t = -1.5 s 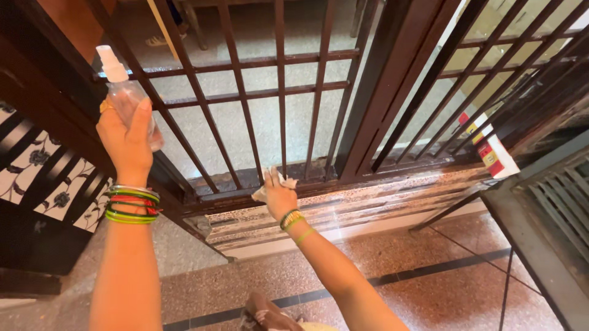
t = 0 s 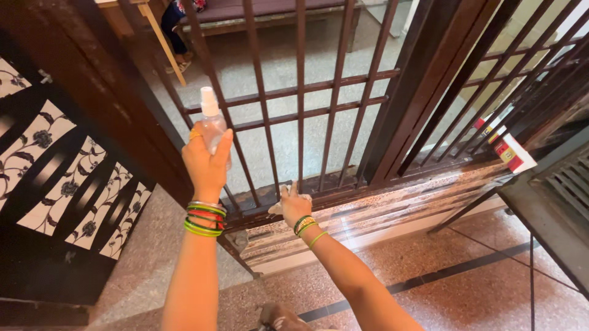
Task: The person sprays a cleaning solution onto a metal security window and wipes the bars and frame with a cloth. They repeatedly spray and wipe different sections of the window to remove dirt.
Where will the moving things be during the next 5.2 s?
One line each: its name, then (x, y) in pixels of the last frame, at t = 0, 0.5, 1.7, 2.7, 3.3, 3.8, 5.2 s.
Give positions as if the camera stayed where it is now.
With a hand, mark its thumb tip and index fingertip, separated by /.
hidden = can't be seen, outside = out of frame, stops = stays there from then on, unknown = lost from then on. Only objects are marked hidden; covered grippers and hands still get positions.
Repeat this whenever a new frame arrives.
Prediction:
off-white cleaning cloth: (283, 200) (263, 204) (250, 203) (308, 193) (290, 199) (318, 186) (365, 186)
left hand: (229, 130)/(217, 126) (228, 129)/(219, 126) (236, 131)/(222, 125) (222, 131)/(214, 126) (220, 130)/(211, 126) (226, 131)/(217, 126) (241, 138)/(224, 125)
right hand: (281, 205)/(283, 183) (273, 214)/(265, 199) (249, 217)/(242, 199) (291, 210)/(303, 194) (279, 209)/(284, 203) (296, 201)/(303, 177) (368, 205)/(371, 180)

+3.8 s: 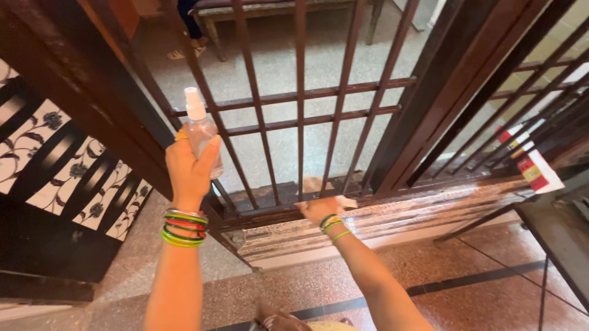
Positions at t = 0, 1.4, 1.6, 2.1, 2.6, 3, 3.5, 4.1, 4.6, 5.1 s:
clear spray bottle with white nozzle: (202, 131) (214, 142) stops
off-white cleaning cloth: (318, 191) (367, 196) (367, 194) (364, 187) (355, 193) (357, 194) (370, 174) (365, 154) (354, 181) (352, 145)
left hand: (218, 137)/(209, 130) (233, 145)/(218, 129) (232, 145)/(217, 127) (233, 147)/(218, 131) (233, 146)/(221, 136) (236, 146)/(222, 133) (234, 148)/(218, 134) (236, 145)/(219, 131) stops
right hand: (295, 204)/(304, 180) (368, 216)/(374, 190) (363, 215)/(360, 190) (361, 203)/(356, 184) (354, 200)/(356, 176) (356, 203)/(358, 180) (386, 169)/(404, 154) (365, 150)/(389, 136) (355, 184)/(374, 167) (349, 146)/(365, 130)

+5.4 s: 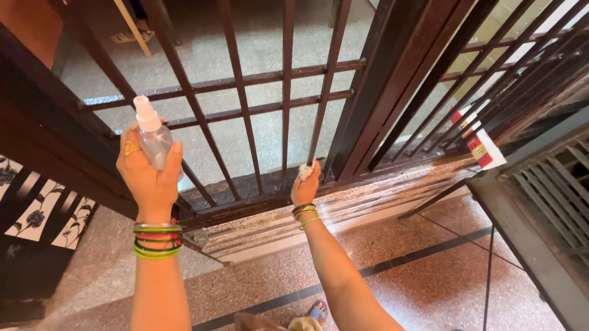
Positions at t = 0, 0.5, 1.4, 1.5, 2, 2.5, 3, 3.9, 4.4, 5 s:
clear spray bottle with white nozzle: (155, 139) (162, 144) (160, 143) (160, 141) (159, 143) (163, 149) (30, 153) (33, 157) (41, 163) (40, 163)
off-white cleaning cloth: (306, 172) (293, 132) (280, 190) (270, 158) (261, 174) (256, 206) (215, 127) (236, 192) (180, 141) (214, 199)
left hand: (180, 141)/(156, 127) (184, 145)/(158, 127) (182, 142)/(152, 126) (182, 142)/(155, 127) (181, 143)/(153, 130) (182, 153)/(152, 128) (48, 154)/(50, 143) (51, 161)/(62, 148) (54, 167)/(66, 151) (55, 168)/(64, 149)
right hand: (304, 173)/(315, 157) (290, 137)/(308, 117) (275, 182)/(288, 169) (260, 158)/(271, 146) (248, 171)/(249, 175) (253, 208)/(257, 194) (202, 129)/(210, 117) (233, 193)/(233, 186) (170, 146)/(177, 134) (212, 209)/(209, 198)

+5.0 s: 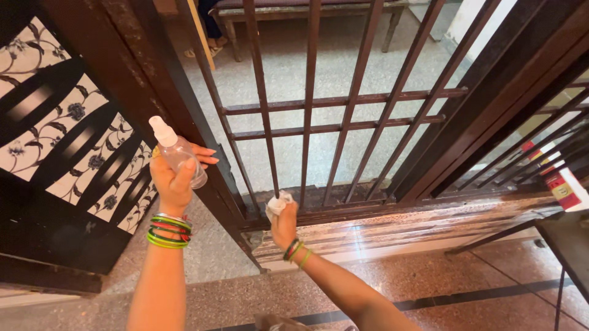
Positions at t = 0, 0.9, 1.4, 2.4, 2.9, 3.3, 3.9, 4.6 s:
off-white cleaning cloth: (279, 204) (256, 180) (258, 228) (261, 215) (250, 230) (245, 213) (241, 228) (253, 168)
left hand: (191, 158)/(191, 143) (199, 160)/(198, 148) (200, 156)/(198, 142) (200, 156)/(197, 144) (203, 156)/(199, 147) (199, 158)/(194, 147) (193, 157)/(190, 140) (189, 156)/(191, 146)
right hand: (276, 212)/(275, 202) (245, 185)/(242, 176) (278, 233)/(270, 222) (266, 216)/(266, 196) (259, 246)/(253, 228) (245, 233)/(250, 203) (250, 233)/(250, 222) (268, 169)/(266, 158)

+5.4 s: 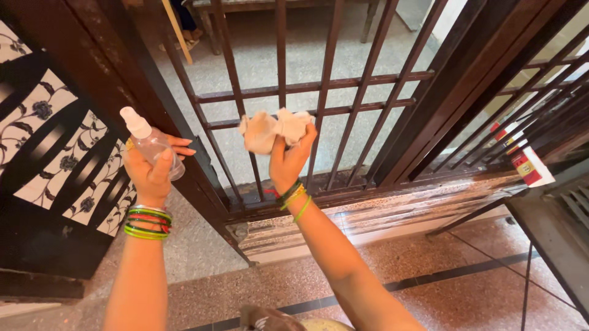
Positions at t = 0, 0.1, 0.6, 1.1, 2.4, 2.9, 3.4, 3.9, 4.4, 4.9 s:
off-white cleaning cloth: (273, 130) (264, 143) (293, 193) (310, 143) (315, 188) (403, 131) (375, 122) (348, 187) (400, 114) (366, 176)
right hand: (282, 143)/(298, 123) (278, 150)/(291, 130) (303, 196)/(306, 173) (305, 148)/(301, 141) (325, 182)/(328, 174) (380, 152)/(409, 137) (369, 130)/(383, 115) (351, 189)/(348, 183) (397, 115)/(404, 106) (366, 176)/(371, 166)

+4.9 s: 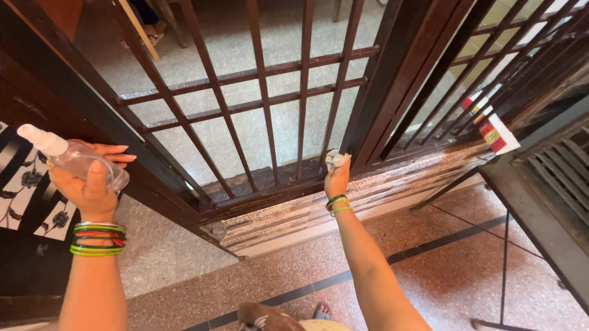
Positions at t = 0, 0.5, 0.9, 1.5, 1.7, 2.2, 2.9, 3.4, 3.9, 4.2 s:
off-white cleaning cloth: (335, 160) (364, 164) (335, 158) (337, 159) (334, 184) (308, 168) (235, 187) (293, 167) (224, 191) (307, 169)
right hand: (335, 160)/(339, 149) (356, 169)/(366, 166) (340, 180)/(340, 160) (341, 177)/(338, 160) (332, 198)/(337, 183) (290, 188)/(307, 172) (235, 209)/(239, 205) (274, 196)/(289, 186) (222, 216)/(223, 202) (289, 195)/(302, 185)

